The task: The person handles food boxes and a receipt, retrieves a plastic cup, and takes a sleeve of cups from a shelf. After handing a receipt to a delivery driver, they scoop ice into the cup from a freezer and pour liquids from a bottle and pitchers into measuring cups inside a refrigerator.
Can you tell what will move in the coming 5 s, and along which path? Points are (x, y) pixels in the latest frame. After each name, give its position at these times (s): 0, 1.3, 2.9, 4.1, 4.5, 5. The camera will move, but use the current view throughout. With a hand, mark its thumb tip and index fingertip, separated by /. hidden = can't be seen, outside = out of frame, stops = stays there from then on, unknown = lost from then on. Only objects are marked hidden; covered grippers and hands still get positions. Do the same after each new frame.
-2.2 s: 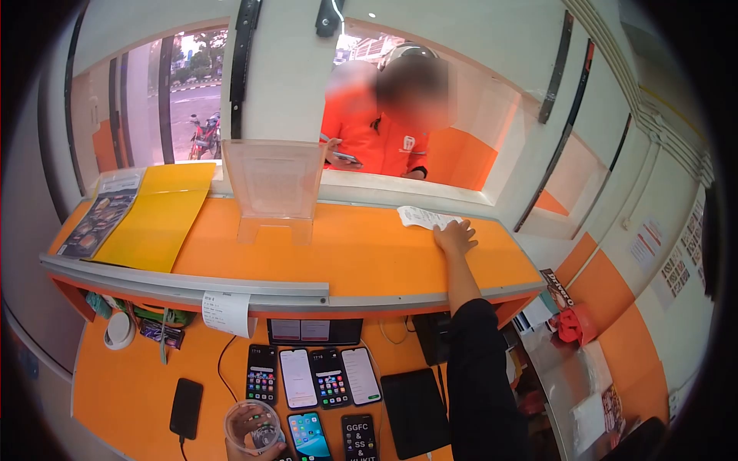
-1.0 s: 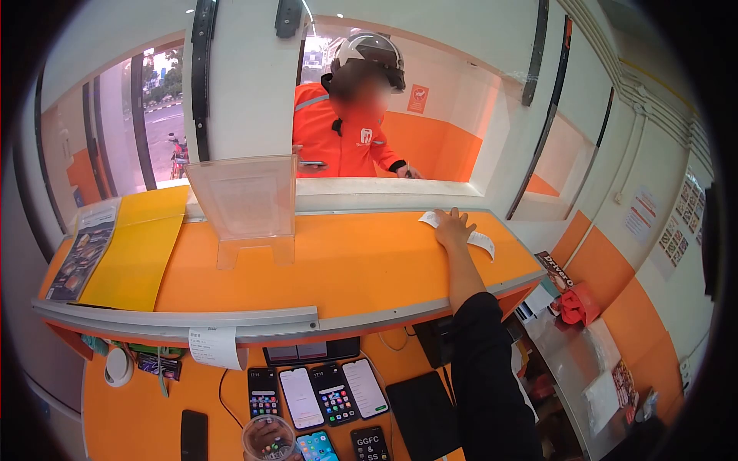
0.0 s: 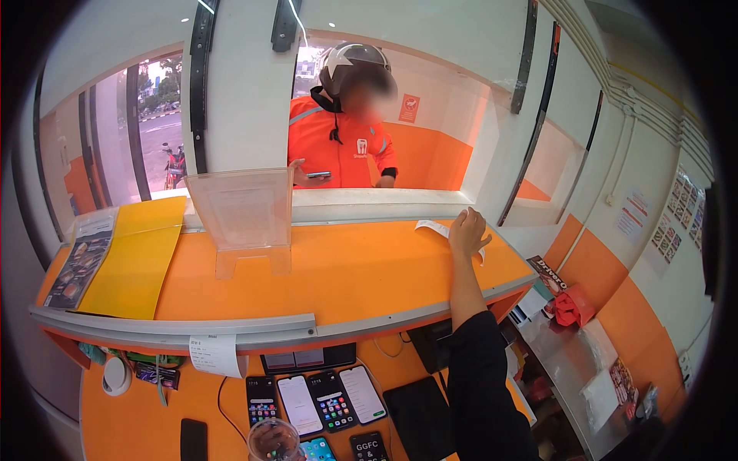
right hand: (464, 213)/(470, 209) (451, 240)/(468, 226) unknown

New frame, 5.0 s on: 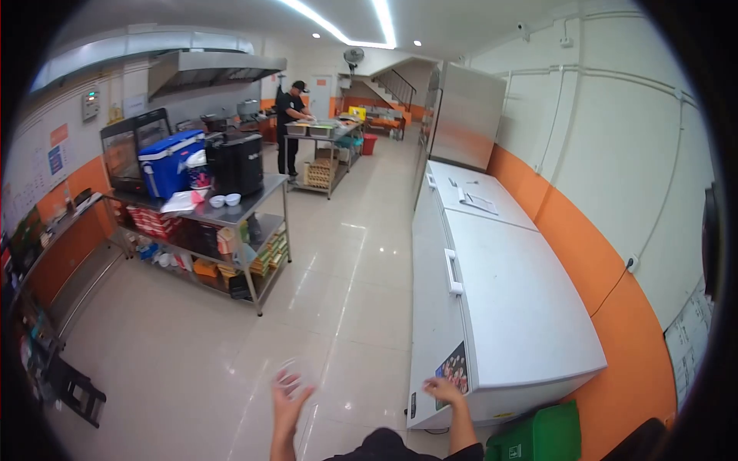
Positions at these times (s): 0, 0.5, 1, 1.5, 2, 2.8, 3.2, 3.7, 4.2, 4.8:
clear plastic cup: (294, 381) (342, 258) (404, 209) (461, 209) (466, 215) (462, 199) (469, 204) stops
white chest freezer lid: (519, 288) (513, 286) (512, 277) (598, 242) (603, 275) (582, 281) stops
metal ice scoop: hidden hidden hidden hidden (482, 244) (460, 280) (499, 288) (485, 318) (477, 324) (479, 320)
left hand: (308, 390)/(280, 375) (347, 259)/(341, 263) (410, 209)/(402, 209) (462, 210)/(460, 209) (467, 223)/(464, 216) (465, 203)/(459, 196) (479, 254)/(479, 254) (440, 304)/(445, 301) (444, 304)/(449, 304) (443, 297)/(443, 299)
right hand: (421, 388)/(423, 385) (442, 272)/(448, 276) (452, 255)/(457, 266) (582, 157)/(585, 147) (567, 170)/(571, 165) (452, 293)/(450, 295) (482, 300)/(482, 303) (463, 316)/(471, 323) (457, 316)/(468, 333) (464, 304)/(465, 328)

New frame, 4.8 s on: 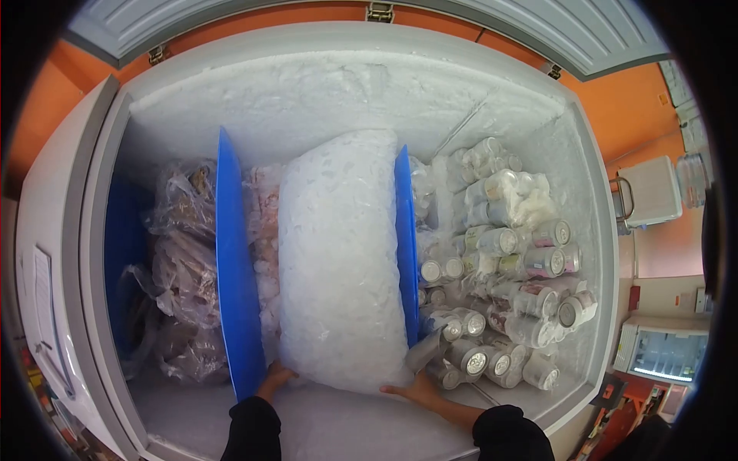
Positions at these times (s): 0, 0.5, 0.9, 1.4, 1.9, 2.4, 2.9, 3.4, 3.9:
large plastic bag of ice: (343, 265) (343, 279) (366, 290) (391, 285) (371, 279) (359, 275) (353, 269) (343, 270) (344, 269)
metal ice scoop: (426, 352) (459, 345) (513, 361) (528, 336) (500, 353) (470, 371) stops
left hand: (298, 375)/(292, 363) (279, 393)/(269, 387) (288, 412)/(279, 407) (336, 416)/(318, 399) (322, 410)/(298, 386) (325, 410)/(297, 387) (319, 411)/(295, 385) (307, 407)/(289, 383) (286, 402)/(265, 375)
right hand: (383, 392)/(416, 358) (397, 402)/(438, 368) (456, 407)/(486, 384) (503, 369)/(507, 366) (491, 391)/(495, 387) (480, 399)/(480, 399) (417, 311)/(422, 311) (421, 321)/(428, 335) (419, 325)/(416, 345)

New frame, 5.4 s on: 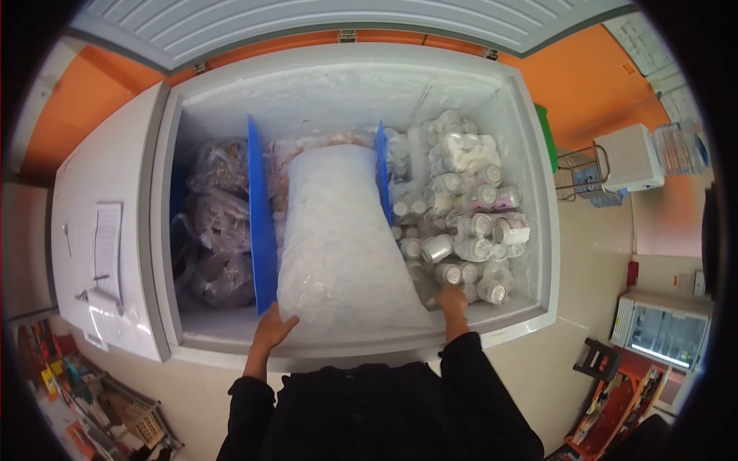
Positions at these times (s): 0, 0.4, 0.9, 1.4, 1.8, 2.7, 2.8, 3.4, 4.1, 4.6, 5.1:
large plastic bag of ice: (344, 251) (335, 256) (322, 262) (311, 257) (310, 258) (316, 255) stops
metal ice scoop: (424, 288) (422, 282) (365, 329) (313, 325) (334, 320) (331, 316) (338, 318) (314, 321) (326, 321) (336, 320) (365, 315)
left hand: (297, 318)/(279, 306) (298, 323)/(275, 308) (278, 344)/(277, 318) (277, 341)/(279, 327) (275, 330)/(275, 330) (287, 334)/(280, 316) (285, 332)/(278, 310) (284, 326)/(284, 321) (293, 337)/(277, 305) (257, 313)/(288, 308) (215, 327)/(210, 317)
right hand: (436, 291)/(443, 291) (433, 290)/(438, 285) (393, 325)/(396, 323) (327, 322)/(332, 319) (353, 321)/(358, 318) (350, 317)/(357, 317) (356, 320)/(362, 321) (333, 327)/(337, 326) (339, 317)/(347, 314) (353, 319)/(360, 319) (387, 320)/(398, 326)

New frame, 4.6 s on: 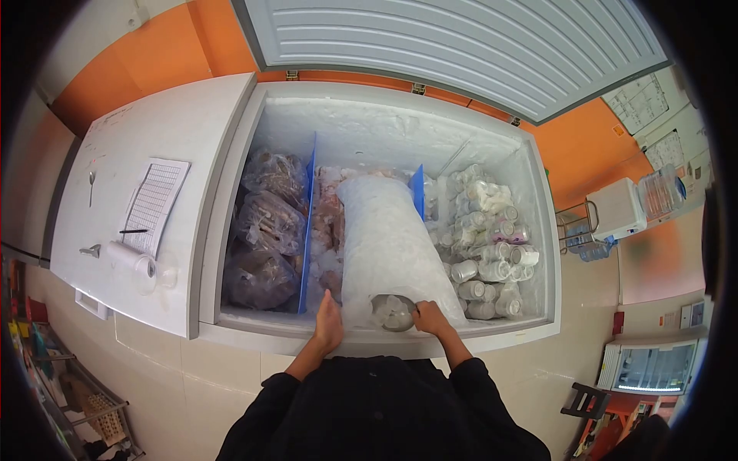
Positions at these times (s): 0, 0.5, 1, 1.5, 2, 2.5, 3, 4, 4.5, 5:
clear plastic cup: (167, 278) (167, 278) (203, 259) (341, 276) (325, 299) (333, 303) (333, 307) (336, 313) stops
metal ice scoop: (394, 312) (420, 309) (390, 292) (374, 268) (419, 312) (396, 305) (381, 311) (389, 311) (432, 308) (418, 311)
left hand: (330, 293)/(351, 297) (284, 299)/(272, 294) (217, 274)/(183, 253) (351, 294)/(334, 260) (335, 322)/(330, 288) (335, 327)/(346, 297) (330, 327)/(343, 299) stops
right hand: (411, 310)/(415, 313) (442, 310)/(448, 318) (426, 292)/(438, 309) (404, 269)/(404, 263) (435, 312)/(437, 313) (418, 303)/(426, 300) (392, 309)/(397, 306) (415, 296)/(422, 292) (448, 301)/(455, 297) (442, 314)/(447, 312)

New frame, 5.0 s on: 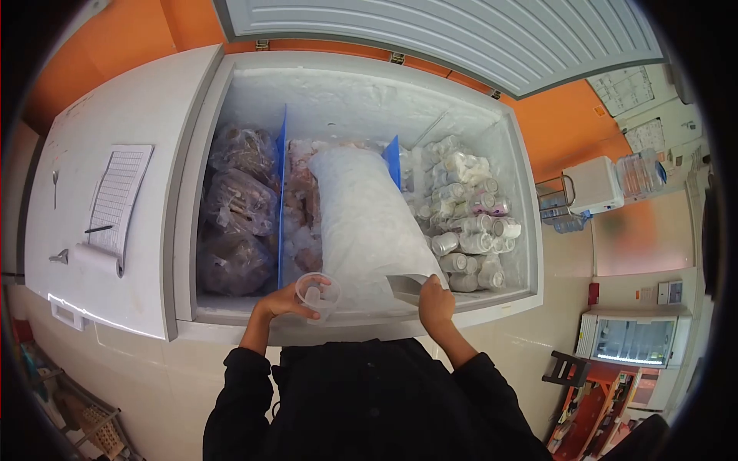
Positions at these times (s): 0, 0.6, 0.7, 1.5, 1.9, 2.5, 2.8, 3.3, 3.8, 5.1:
clear plastic cup: (317, 296) (319, 297) (313, 297) (320, 288) (318, 287) (324, 286) (322, 291) (333, 299) (337, 303) (324, 301)
metal ice scoop: (406, 288) (384, 255) (385, 236) (386, 291) (389, 292) (361, 292) (369, 290) (375, 292) (374, 289) (394, 294)
left hand: (317, 319)/(328, 284) (318, 322)/(328, 286) (315, 321)/(324, 284) (318, 310)/(332, 280) (316, 307)/(325, 276) (322, 308)/(332, 278) (320, 316)/(332, 281) (325, 323)/(341, 290) (320, 320)/(338, 282) (346, 319)/(321, 279)
right hand: (431, 290)/(436, 288) (414, 245)/(420, 239) (406, 239)/(411, 234) (409, 285)/(411, 286) (412, 291)/(420, 286) (379, 291)/(384, 285) (391, 284)/(394, 280) (400, 284)/(397, 280) (397, 293)/(395, 289) (417, 288)/(428, 276)

